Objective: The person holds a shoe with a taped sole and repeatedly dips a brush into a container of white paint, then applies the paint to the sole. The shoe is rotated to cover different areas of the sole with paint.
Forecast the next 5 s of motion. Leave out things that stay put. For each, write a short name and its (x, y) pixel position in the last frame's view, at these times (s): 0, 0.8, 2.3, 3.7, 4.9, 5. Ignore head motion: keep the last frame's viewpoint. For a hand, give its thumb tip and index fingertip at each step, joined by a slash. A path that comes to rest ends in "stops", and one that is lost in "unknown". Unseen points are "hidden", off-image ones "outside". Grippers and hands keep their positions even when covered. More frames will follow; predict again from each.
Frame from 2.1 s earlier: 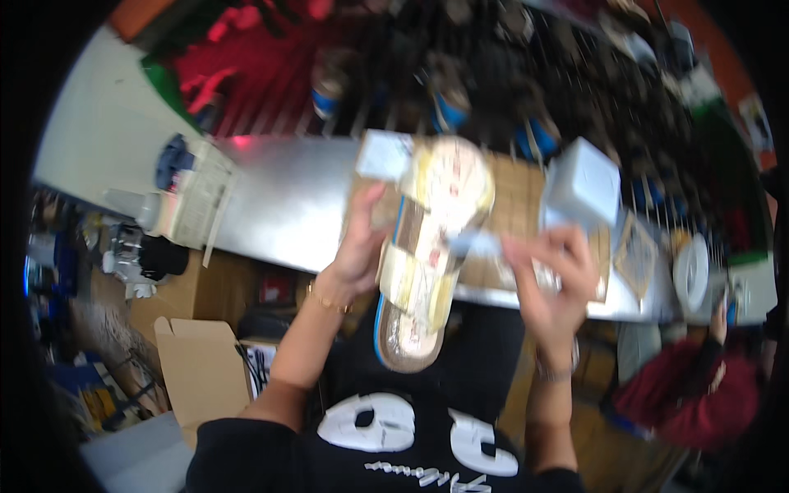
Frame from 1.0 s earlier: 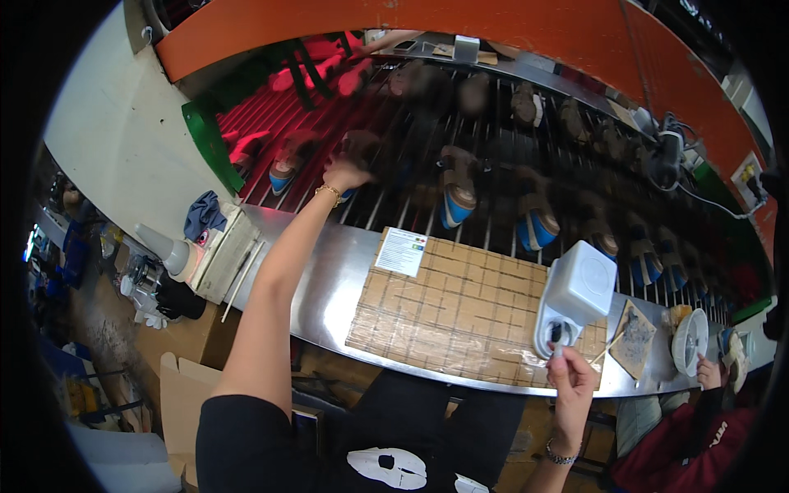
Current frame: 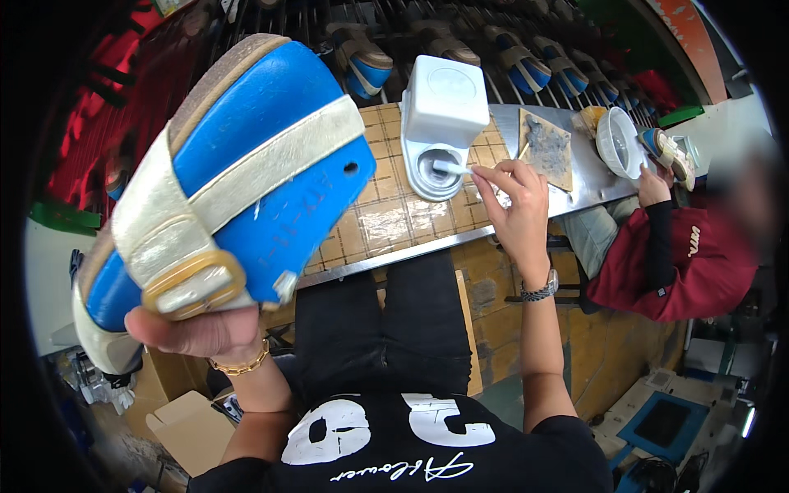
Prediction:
glue brush with pale handle and black bristles: (461, 170) (472, 197) (438, 240) (438, 286) (419, 304) (423, 308)
gold-strap sandal on blue last: (222, 197) (385, 265) (372, 254) (352, 268) (347, 260) (346, 262)
left hand: (135, 335)/(145, 211) (371, 260)/(326, 201) (351, 242)/(325, 178) (345, 224)/(260, 185) (346, 213)/(265, 161) (344, 209)/(266, 159)
right hand: (481, 181)/(480, 171) (501, 207)/(505, 184) (473, 236)/(471, 211) (452, 271)/(453, 242) (443, 303)/(441, 278) (447, 304)/(446, 283)

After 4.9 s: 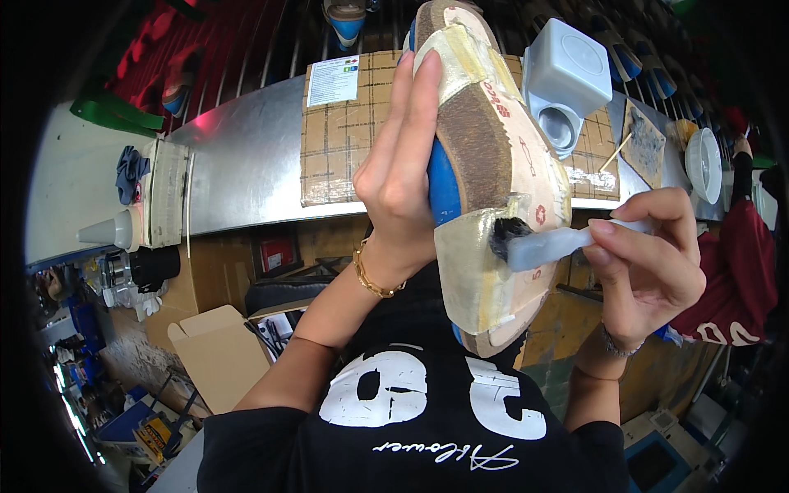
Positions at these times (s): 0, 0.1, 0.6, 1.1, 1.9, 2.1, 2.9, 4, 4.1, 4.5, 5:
glue brush with pale handle and black bristles: (557, 243) (560, 248) (551, 286) (557, 221) (502, 306) (507, 304) (538, 266) (604, 86) (538, 100) (591, 168) (652, 163)
gold-strap sandal on blue last: (491, 179) (492, 179) (497, 191) (496, 192) (449, 149) (439, 154) (432, 180) (489, 174) (487, 177) (483, 180) (392, 121)
left hand: (490, 136)/(427, 52) (491, 129)/(434, 49) (501, 148)/(437, 53) (496, 149)/(435, 64) (435, 114)/(392, 58) (440, 119)/(394, 57) (442, 135)/(412, 70) (475, 139)/(438, 69) (467, 141)/(437, 76) (466, 158)/(445, 97) (293, 122)/(343, 76)
right hand: (573, 249)/(594, 219) (577, 252)/(599, 224) (569, 282)/(586, 265) (577, 243)/(590, 216) (521, 283)/(529, 269) (523, 277)/(532, 263) (547, 262)/(558, 239) (609, 149)/(565, 156) (568, 152)/(541, 167) (613, 182)/(578, 212) (637, 172)/(653, 170)

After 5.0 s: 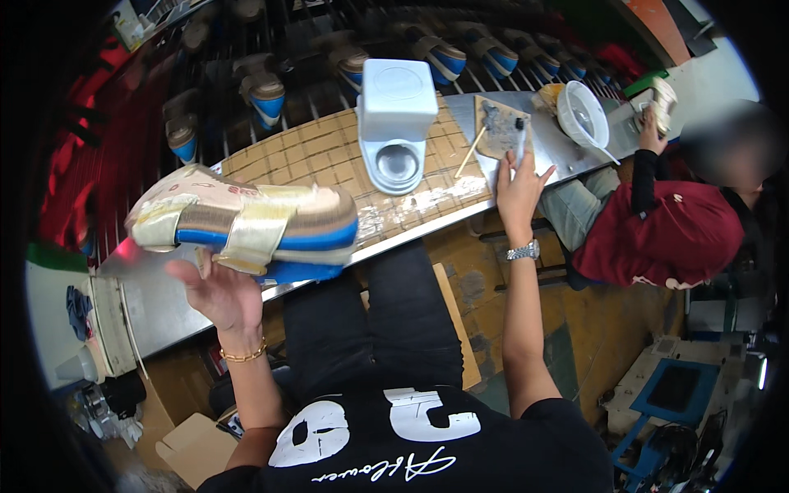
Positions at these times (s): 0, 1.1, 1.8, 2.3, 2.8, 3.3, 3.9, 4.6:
glue brush with pale handle and black bristles: (519, 143) (424, 170) (365, 206) (382, 212) (409, 224) (406, 247) (404, 260) (360, 253)
gold-strap sandal on blue last: (247, 224) (276, 254) (342, 252) (341, 260) (348, 266) (349, 268) (353, 270) (310, 259)
left hand: (171, 256)/(203, 196) (201, 242)/(252, 208) (268, 267)/(352, 227) (280, 302)/(347, 240) (300, 311)/(358, 246) (287, 293)/(360, 252) (258, 262)/(368, 211) (215, 222)/(303, 175)
right hand: (506, 159)/(523, 149) (440, 171)/(434, 176) (402, 204)/(394, 180) (426, 208)/(415, 184) (442, 219)/(435, 191) (434, 248)/(427, 211) (434, 255)/(423, 230) (387, 242)/(377, 219)

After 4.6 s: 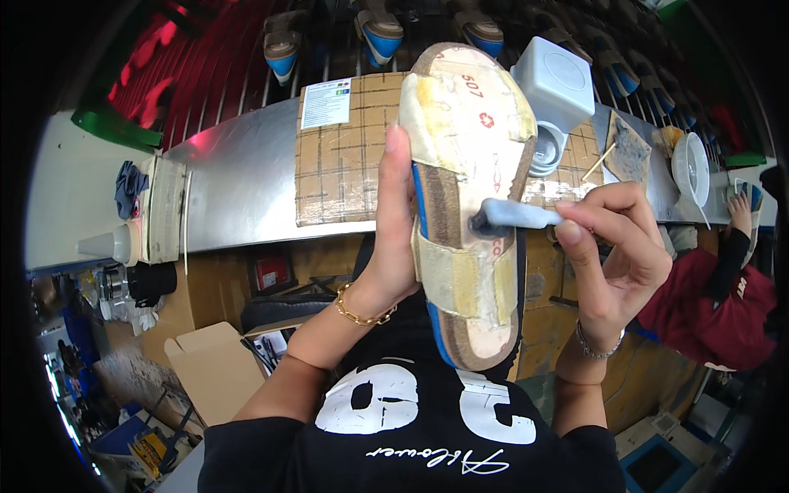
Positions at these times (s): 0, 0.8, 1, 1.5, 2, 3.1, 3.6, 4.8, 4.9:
glue brush with pale handle and black bristles: (528, 217) (526, 223) (522, 246) (514, 268) (502, 216) (493, 307) (489, 301) (487, 60) (482, 61)
gold-strap sandal on blue last: (469, 203) (478, 216) (470, 215) (452, 213) (418, 201) (383, 168) (438, 190) (416, 187) (407, 189)
left hand: (383, 123)/(476, 117) (385, 121)/(500, 133) (358, 119)/(496, 120) (313, 129)/(458, 95) (274, 137)/(391, 77) (266, 117)/(358, 68) (361, 90)/(427, 64) (337, 117)/(418, 109) (329, 125)/(405, 115)
right hand: (554, 216)/(562, 191) (550, 225)/(558, 199) (553, 246)/(553, 217) (546, 273)/(543, 237) (535, 237)/(534, 213) (517, 291)/(519, 274) (511, 282)/(506, 271) (521, 82)/(521, 62) (509, 100)/(506, 80)

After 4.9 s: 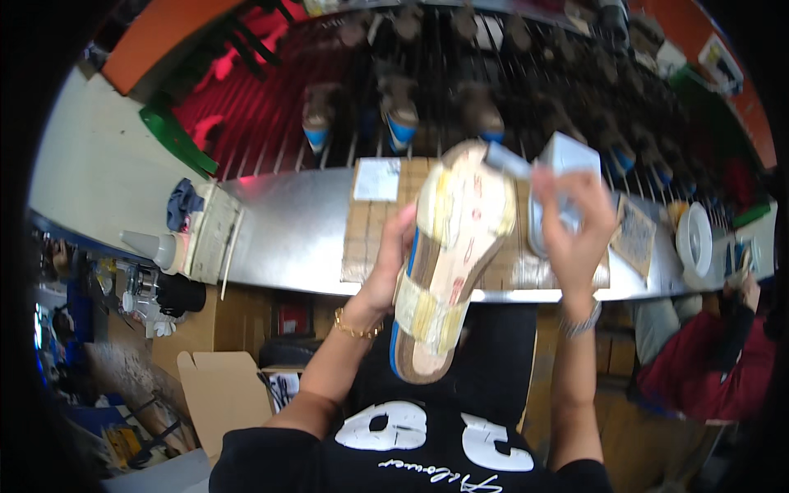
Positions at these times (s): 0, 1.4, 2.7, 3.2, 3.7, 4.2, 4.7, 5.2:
glue brush with pale handle and black bristles: (518, 165) (557, 262) (570, 237) (582, 238) (575, 260) (591, 269) (581, 300) (572, 281)
gold-strap sandal on blue last: (449, 261) (252, 132) stops
gold-strap sandal on blue last: (320, 117) (327, 110) (379, 222) (429, 285) (513, 300) (520, 307) (519, 309) (504, 285)
left hand: (397, 201)/(453, 200) (331, 97)/(311, 81) (361, 263)/(383, 149) (474, 282)/(427, 215) (498, 289)/(501, 252) (494, 297)/(509, 268) (494, 310)/(499, 257) (475, 261)/(463, 209)
right hand: (535, 198)/(534, 183) (560, 270)/(556, 263) (584, 251)/(586, 244) (596, 251)/(591, 249) (593, 273)/(603, 254) (610, 281)/(620, 259) (602, 308)/(608, 282) (591, 288)/(599, 270)

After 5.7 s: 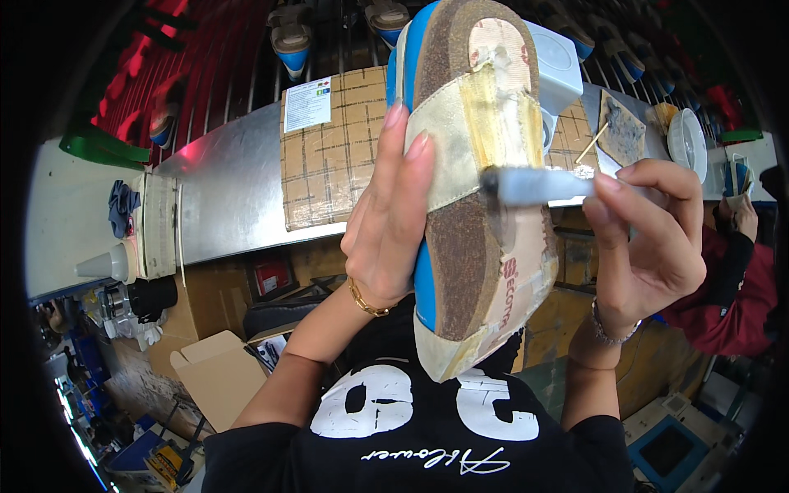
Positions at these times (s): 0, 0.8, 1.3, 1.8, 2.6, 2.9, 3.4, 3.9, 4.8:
glue brush with pale handle and black bristles: (555, 185) (526, 289) (510, 237) (512, 236) (516, 322) (505, 258) (467, 293) (484, 330) (571, 140)
gold-strap sandal on blue last: (475, 191) (461, 187) (438, 170) (441, 167) (453, 204) (435, 179) (424, 185) (408, 203) (371, 159)
left hand: (413, 175)/(361, 104) (460, 183)/(381, 113) (449, 133)/(356, 81) (443, 134)/(355, 77) (428, 149)/(379, 80) (415, 134)/(354, 74) (412, 155)/(376, 92) (412, 150)/(393, 96) (324, 183)/(342, 124)
right hand: (586, 202)/(599, 174) (541, 278)/(553, 262) (539, 239)/(541, 215) (532, 240)/(544, 214) (528, 296)/(533, 276) (524, 274)/(534, 259) (498, 299)/(496, 294) (502, 293)/(505, 283) (584, 159)/(584, 149)

